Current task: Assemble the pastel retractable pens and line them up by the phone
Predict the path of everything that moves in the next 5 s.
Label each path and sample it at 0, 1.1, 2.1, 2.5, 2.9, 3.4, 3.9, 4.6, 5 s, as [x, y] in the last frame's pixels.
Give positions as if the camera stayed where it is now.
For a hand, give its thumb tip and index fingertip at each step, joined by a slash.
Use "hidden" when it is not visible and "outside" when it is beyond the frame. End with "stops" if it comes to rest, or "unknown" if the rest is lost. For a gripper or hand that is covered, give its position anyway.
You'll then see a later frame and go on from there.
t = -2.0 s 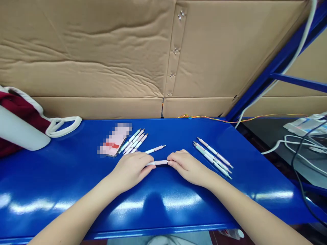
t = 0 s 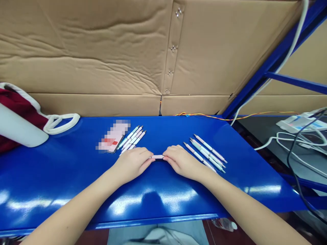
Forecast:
pink and white retractable pen: [151, 157] [150, 156] [147, 160] [148, 157] [150, 154] [152, 150] [147, 156] [148, 151] [149, 152]
small metal pen tip cone: hidden hidden [167, 154] [159, 159] [161, 162] [168, 160] [169, 161] stops
tiny pen spring: hidden hidden hidden hidden hidden [160, 162] [162, 154] [167, 149] [167, 150]
left hand: [152, 159]/[152, 158] [152, 160]/[152, 158] [150, 161]/[147, 161] [156, 160]/[157, 160] [156, 163]/[156, 165] [153, 163]/[151, 161] [146, 158]/[145, 158] [148, 154]/[148, 153] [149, 154]/[148, 154]
right hand: [163, 158]/[163, 161] [163, 156]/[161, 158] [168, 153]/[165, 153] [159, 160]/[156, 161] [162, 162]/[159, 163] [166, 163]/[162, 160] [167, 153]/[164, 155] [173, 149]/[170, 153] [172, 150]/[169, 153]

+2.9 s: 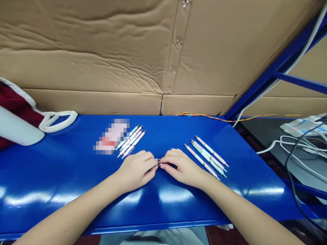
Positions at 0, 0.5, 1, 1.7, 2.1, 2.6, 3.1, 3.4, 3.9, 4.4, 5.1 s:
small metal pen tip cone: [160, 165] [168, 162] [169, 163] [170, 165] [170, 165] [171, 161] [172, 158] [169, 159] [166, 159] [166, 156] hidden
tiny pen spring: hidden [159, 164] [162, 156] [168, 151] [167, 152] hidden hidden hidden hidden hidden hidden
left hand: [155, 166]/[156, 167] [152, 165]/[150, 163] [145, 160]/[144, 160] [147, 156]/[147, 155] [148, 156]/[148, 156] [148, 160]/[149, 159] [147, 158]/[147, 157] [148, 159]/[148, 159] [149, 161]/[149, 161] [149, 159]/[150, 159] [150, 161]/[155, 155]
right hand: [161, 165]/[158, 166] [165, 165]/[162, 162] [167, 156]/[164, 158] [173, 152]/[170, 155] [172, 153]/[169, 155] [168, 160]/[165, 153] [174, 159]/[170, 159] [171, 158]/[168, 159] [167, 157]/[165, 162] [168, 158]/[167, 159] [168, 155]/[169, 163]

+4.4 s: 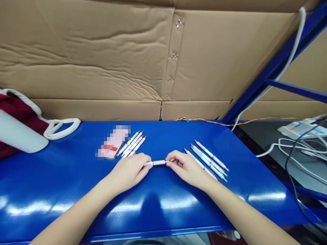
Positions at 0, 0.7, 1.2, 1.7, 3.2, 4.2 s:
pink and white retractable pen: [152, 163] [154, 163] [155, 164] [157, 163] hidden [199, 166]
pink and white retractable pen: [136, 147] [136, 147] [136, 147] [136, 147] [156, 160] [152, 161]
left hand: [150, 164]/[151, 164] [151, 166]/[156, 160] [152, 166]/[156, 162] [154, 168]/[159, 161] [151, 162]/[150, 160] [152, 163]/[153, 161]

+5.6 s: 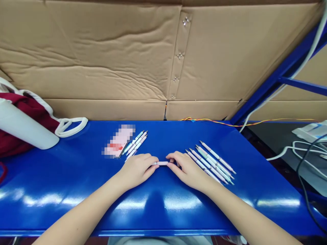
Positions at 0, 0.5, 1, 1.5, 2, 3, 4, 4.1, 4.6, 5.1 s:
pink and white retractable pen: [157, 163] [156, 163] [153, 160] [159, 157] [156, 158] [146, 159] [149, 161] stops
small metal pen tip cone: hidden [169, 163] [176, 158] [166, 167] [168, 161] hidden [171, 169] [171, 169] [173, 165] [171, 163]
tiny pen spring: hidden hidden hidden hidden [158, 166] [159, 167] [165, 158] [164, 159] hidden hidden
left hand: [156, 165]/[159, 164] [156, 164]/[159, 164] [154, 161]/[155, 160] [162, 168]/[164, 167] [159, 170]/[155, 164] [147, 160]/[146, 160] [149, 161]/[148, 161] stops
right hand: [169, 164]/[166, 163] [174, 164]/[172, 166] [178, 159]/[173, 157] [166, 169]/[166, 168] [170, 167]/[165, 162] [163, 166]/[162, 167] [169, 157]/[168, 158] [168, 158]/[167, 159] [172, 165]/[172, 165] [176, 158]/[175, 162]

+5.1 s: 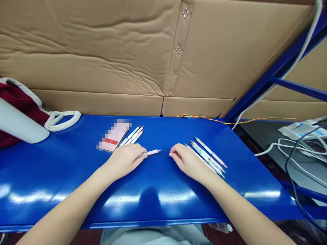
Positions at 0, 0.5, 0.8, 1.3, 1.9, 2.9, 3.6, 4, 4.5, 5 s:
pink and white retractable pen: [146, 154] [149, 156] [151, 156] [150, 157] [150, 158] [151, 160] [151, 161] [152, 160] [156, 159] [195, 173]
left hand: [145, 156]/[146, 154] [148, 158]/[149, 157] [149, 158]/[151, 157] [149, 158]/[151, 158] [148, 159]/[150, 159] [150, 162]/[153, 161] [151, 162]/[154, 161] [152, 161]/[154, 161] [155, 164]/[157, 161] [136, 144]/[132, 141]
right hand: [171, 153]/[170, 157] [165, 157]/[165, 154] [164, 157]/[165, 156] [166, 155]/[166, 162] [164, 159]/[162, 164] [162, 162]/[160, 163] [164, 162]/[162, 164] [162, 164]/[162, 163] [171, 151]/[172, 157] [175, 149]/[176, 150]

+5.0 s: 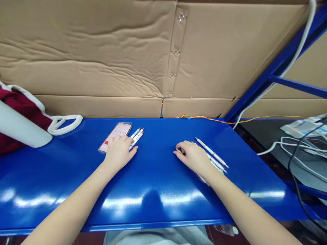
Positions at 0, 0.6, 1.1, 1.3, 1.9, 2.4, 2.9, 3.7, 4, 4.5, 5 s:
pink and white retractable pen: [197, 174] [198, 181] [198, 162] [198, 160] [199, 153] stops
pink and white retractable pen: [135, 142] [153, 154] [153, 157] [153, 155] [153, 148] [155, 151] [153, 150] [150, 149] [148, 148] [155, 148] [148, 150]
small metal pen tip cone: hidden hidden hidden hidden hidden hidden hidden [169, 146] [166, 148] [163, 154] hidden
left hand: [137, 146]/[133, 143] [148, 155]/[147, 156] [151, 159]/[152, 158] [152, 157]/[152, 157] [154, 149]/[153, 148] [153, 152]/[153, 152] [152, 151]/[152, 151] [151, 150]/[150, 150] [151, 150]/[150, 144] [157, 155]/[156, 156] [150, 151]/[149, 148]
right hand: [176, 150]/[177, 151] [171, 153]/[167, 147] [168, 161]/[166, 155] [175, 161]/[172, 159] [166, 141]/[168, 150] [164, 152]/[166, 152] [165, 150]/[163, 150] [170, 147]/[168, 147] [165, 150]/[165, 150] [163, 154]/[163, 154] [158, 158]/[158, 156]

